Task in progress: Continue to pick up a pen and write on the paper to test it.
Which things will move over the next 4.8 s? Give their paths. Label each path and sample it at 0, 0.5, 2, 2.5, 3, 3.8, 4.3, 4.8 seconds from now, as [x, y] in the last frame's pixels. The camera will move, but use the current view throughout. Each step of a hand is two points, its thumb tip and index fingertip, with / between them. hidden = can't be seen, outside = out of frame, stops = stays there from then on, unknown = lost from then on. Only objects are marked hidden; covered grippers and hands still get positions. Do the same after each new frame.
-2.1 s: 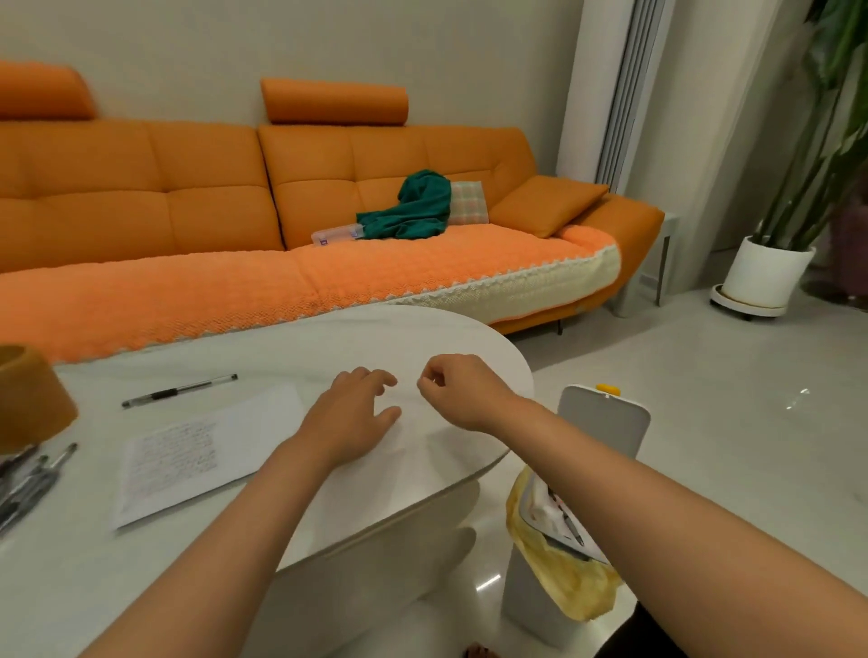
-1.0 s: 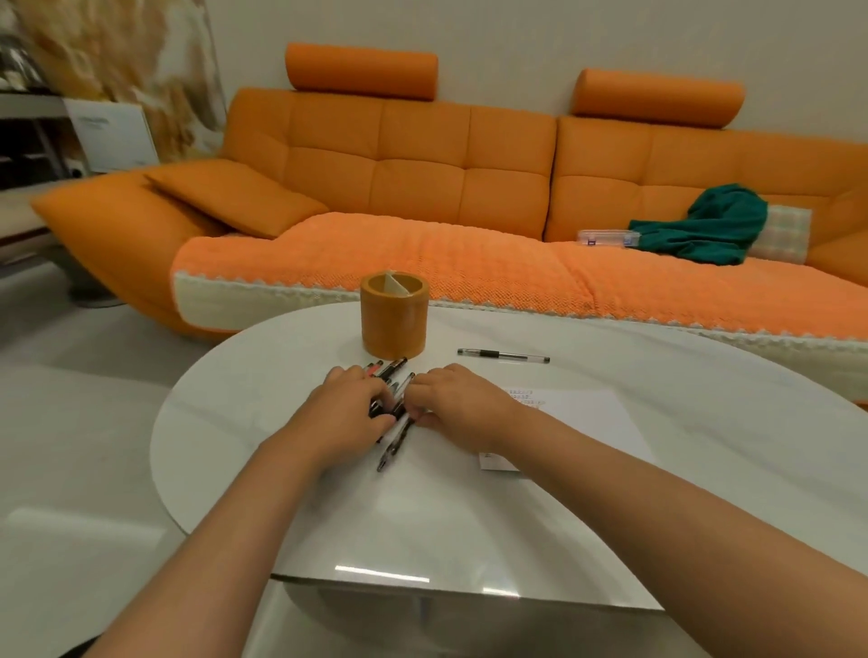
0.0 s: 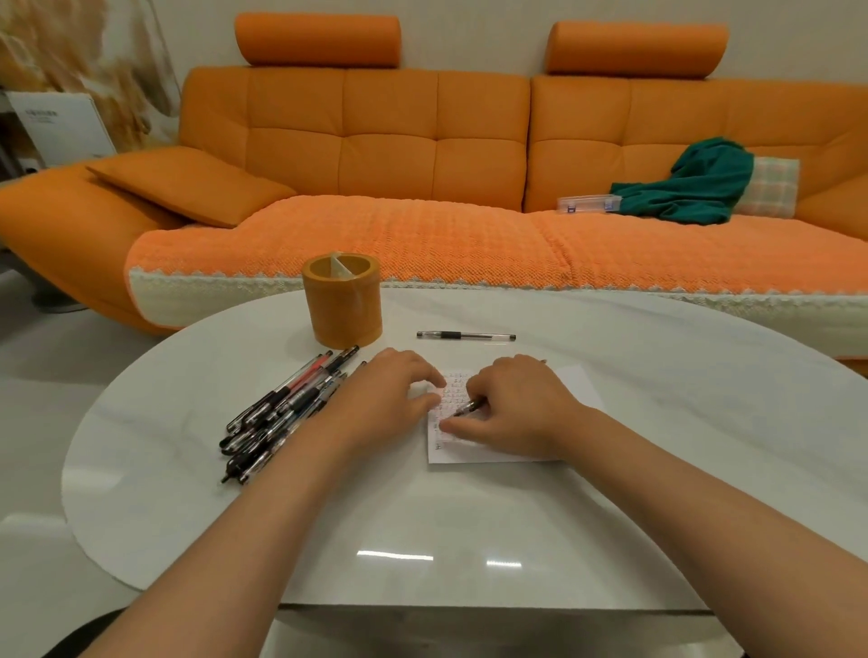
retractable pen with yellow label: [473, 404] [479, 403] [518, 410] [518, 419] [522, 417] [518, 417] [522, 396] [519, 417]
left hand: [443, 392]/[450, 382] [451, 419]/[456, 382] [456, 435]/[453, 383] stops
right hand: [446, 415]/[501, 414] [452, 426]/[465, 409] [460, 442]/[474, 442] [458, 445]/[478, 444] [461, 445]/[480, 446] [461, 449]/[479, 446] [471, 427]/[476, 426] [465, 443]/[479, 445]

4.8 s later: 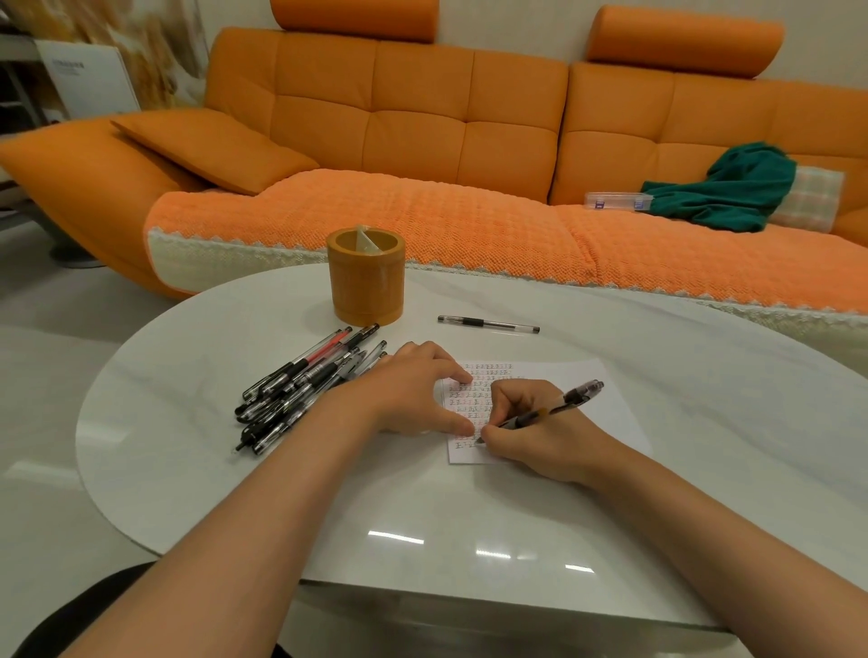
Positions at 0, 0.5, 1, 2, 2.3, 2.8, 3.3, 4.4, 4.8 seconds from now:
retractable pen with yellow label: [545, 411] [545, 419] [545, 419] [518, 405] [490, 401] [456, 358] [462, 331] [473, 334] [473, 334]
clear gel pen with black grip: hidden hidden hidden hidden hidden hidden [355, 365] [427, 360] [495, 379]
clear pen cap with black clip: hidden hidden hidden hidden hidden hidden hidden [394, 362] [455, 377]
left hand: [474, 426]/[475, 372] [478, 424]/[475, 372] [478, 424]/[475, 372] [475, 409]/[474, 377] [397, 363]/[406, 344] [372, 375]/[375, 352] [373, 371]/[367, 363] [409, 361]/[397, 372] [483, 378]/[473, 384]
right hand: [486, 433]/[502, 436] [486, 437]/[505, 437] [484, 436]/[504, 436] [520, 385]/[495, 376] [460, 405]/[528, 406] [440, 357]/[464, 358] [467, 324]/[459, 319] [470, 355]/[458, 354] [495, 379]/[483, 370]

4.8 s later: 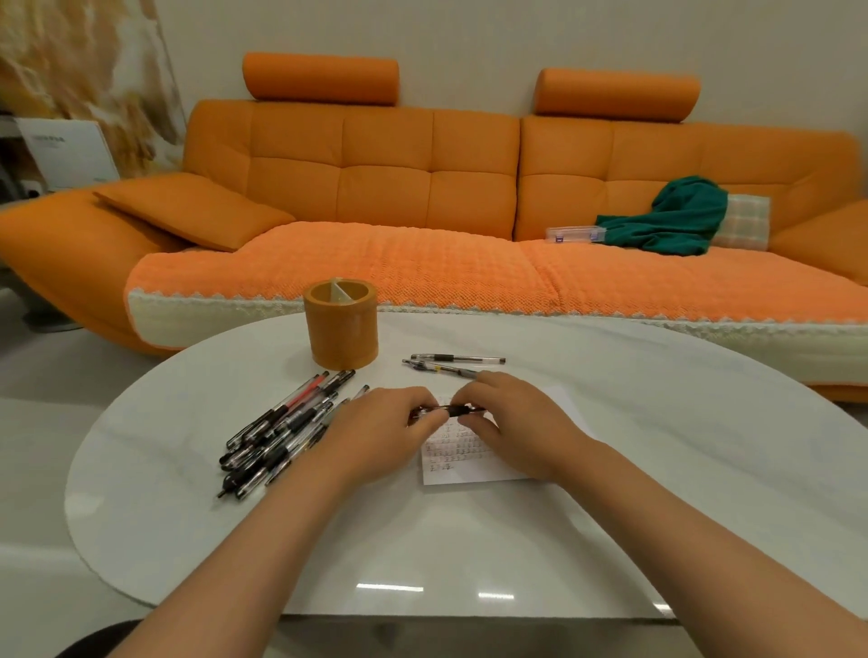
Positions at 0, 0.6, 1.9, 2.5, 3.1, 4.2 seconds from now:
clear gel pen with black grip: [461, 410] [476, 416] [512, 397] [517, 434] [515, 441] [518, 445]
clear pen cap with black clip: [425, 411] [450, 417] [431, 437] stops
left hand: [449, 410]/[442, 416] [457, 413]/[457, 410] [451, 440]/[450, 409] [460, 453]/[455, 406] stops
right hand: [461, 410]/[451, 402] [462, 411]/[460, 415] [472, 403]/[452, 406] [468, 459]/[476, 458] [463, 463]/[479, 462] [465, 466]/[479, 466]

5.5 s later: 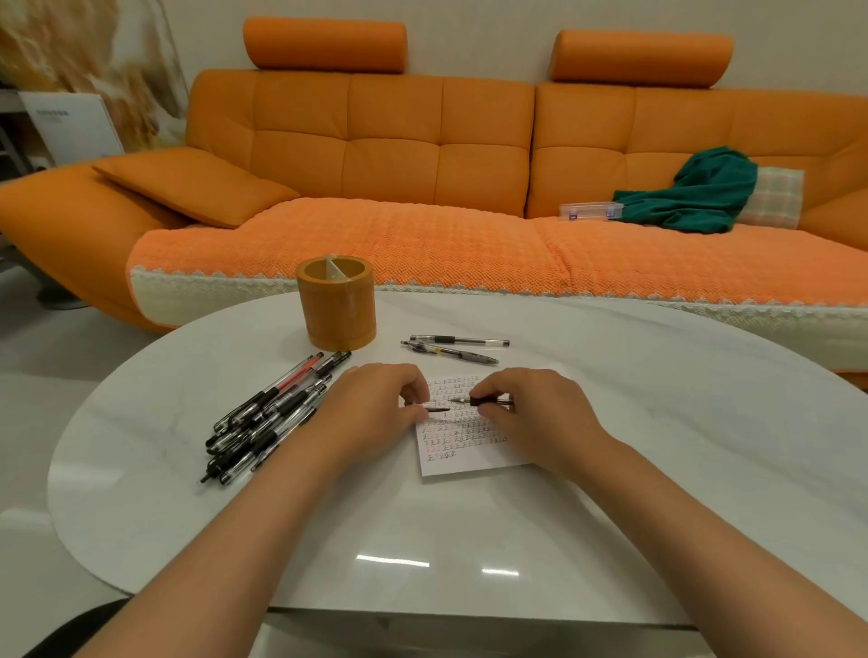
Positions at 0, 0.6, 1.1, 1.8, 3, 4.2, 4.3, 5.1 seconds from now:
clear gel pen with black grip: [491, 400] [485, 405] [478, 406] [443, 356] [451, 358] stops
clear gel pen with black grip: hidden hidden [311, 416] [359, 414] [445, 391] [499, 411] [506, 398] [502, 400]
clear pen cap with black clip: [430, 408] [461, 408] [459, 407] [415, 351] stops
clear pen cap with black clip: hidden hidden hidden hidden [408, 399] [447, 412] [435, 414] [427, 425]
left hand: [430, 406]/[430, 397] [468, 408]/[456, 404] [461, 405]/[455, 407] [370, 404]/[366, 401] [412, 390]/[418, 381] [443, 408]/[444, 402] [436, 409]/[437, 402] [440, 437]/[449, 398]
right hand: [481, 401]/[467, 393] [450, 422]/[488, 425] [447, 420]/[469, 420] [455, 351]/[445, 346] [494, 386]/[480, 381] [480, 405]/[467, 383] [505, 400]/[487, 392] [473, 415]/[449, 412]

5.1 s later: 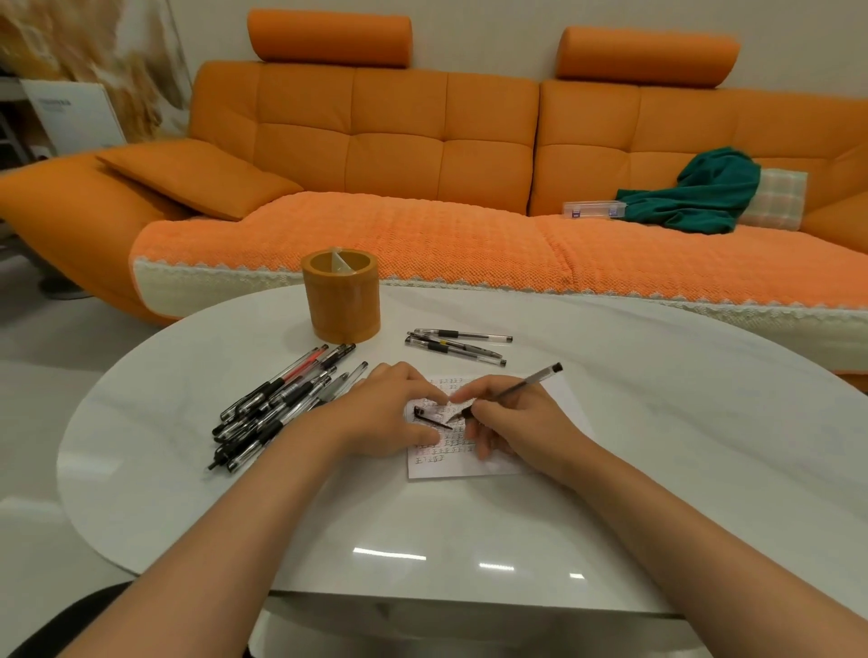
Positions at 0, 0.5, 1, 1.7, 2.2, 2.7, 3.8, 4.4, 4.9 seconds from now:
clear gel pen with black grip: [507, 392] [508, 420] [508, 432] [517, 432] [515, 437] [515, 433] [486, 389] [487, 405] [472, 393]
clear pen cap with black clip: [431, 418] [431, 421] [432, 422] [432, 422] [432, 422] [431, 421] [430, 399] [465, 410] [453, 393]
left hand: [443, 429]/[453, 391] [446, 443]/[448, 397] [448, 442]/[448, 397] [448, 441]/[448, 396] [450, 442]/[448, 396] [449, 443]/[448, 396] [427, 400]/[430, 392] [473, 407]/[470, 410] [448, 385]/[449, 386]
right hand: [477, 408]/[454, 404] [457, 448]/[463, 448] [454, 453]/[467, 453] [457, 453]/[474, 452] [455, 454]/[471, 455] [457, 456]/[474, 455] [493, 384]/[469, 381] [445, 421]/[497, 424] [450, 407]/[455, 391]

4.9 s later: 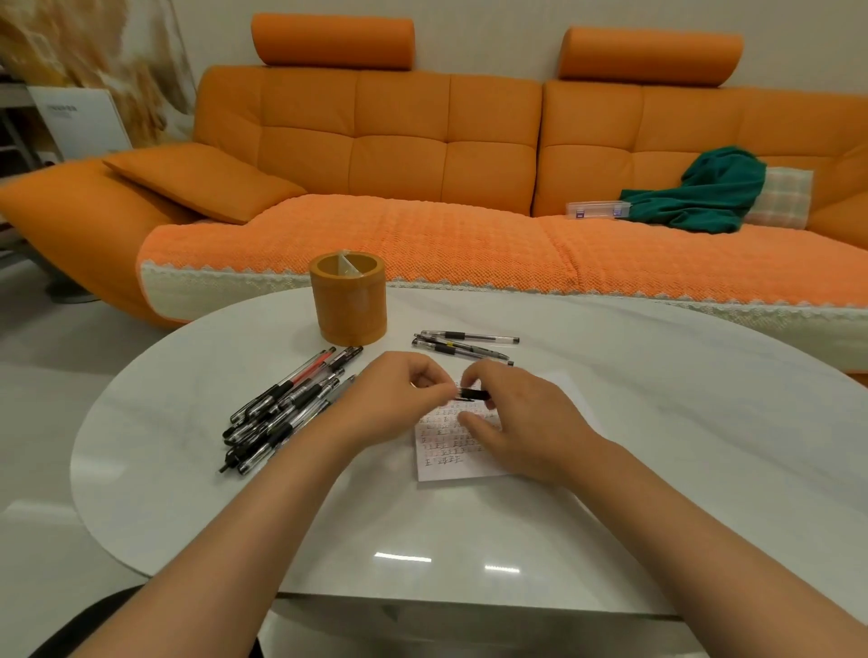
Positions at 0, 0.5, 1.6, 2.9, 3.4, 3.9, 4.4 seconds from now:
clear gel pen with black grip: [480, 395] [449, 366] [445, 357] stops
clear gel pen with black end: hidden [361, 374] [431, 385] [518, 403] [483, 380] [535, 381] [532, 430]
clear pen cap with black clip: [461, 395] [411, 359] [411, 348] stops
clear pen cap with black clip: hidden hidden hidden [459, 402] [433, 409] stops
left hand: [457, 386]/[457, 388] [373, 379]/[366, 367] [428, 379]/[433, 368] [459, 401]/[463, 397] [432, 406]/[431, 399] [460, 425]/[457, 400] [464, 441]/[457, 399]
right hand: [459, 409]/[464, 393] [464, 362]/[451, 356] [444, 380]/[431, 381] [469, 395]/[470, 404] [504, 385]/[475, 400] [490, 383]/[475, 388] [480, 449]/[487, 447]

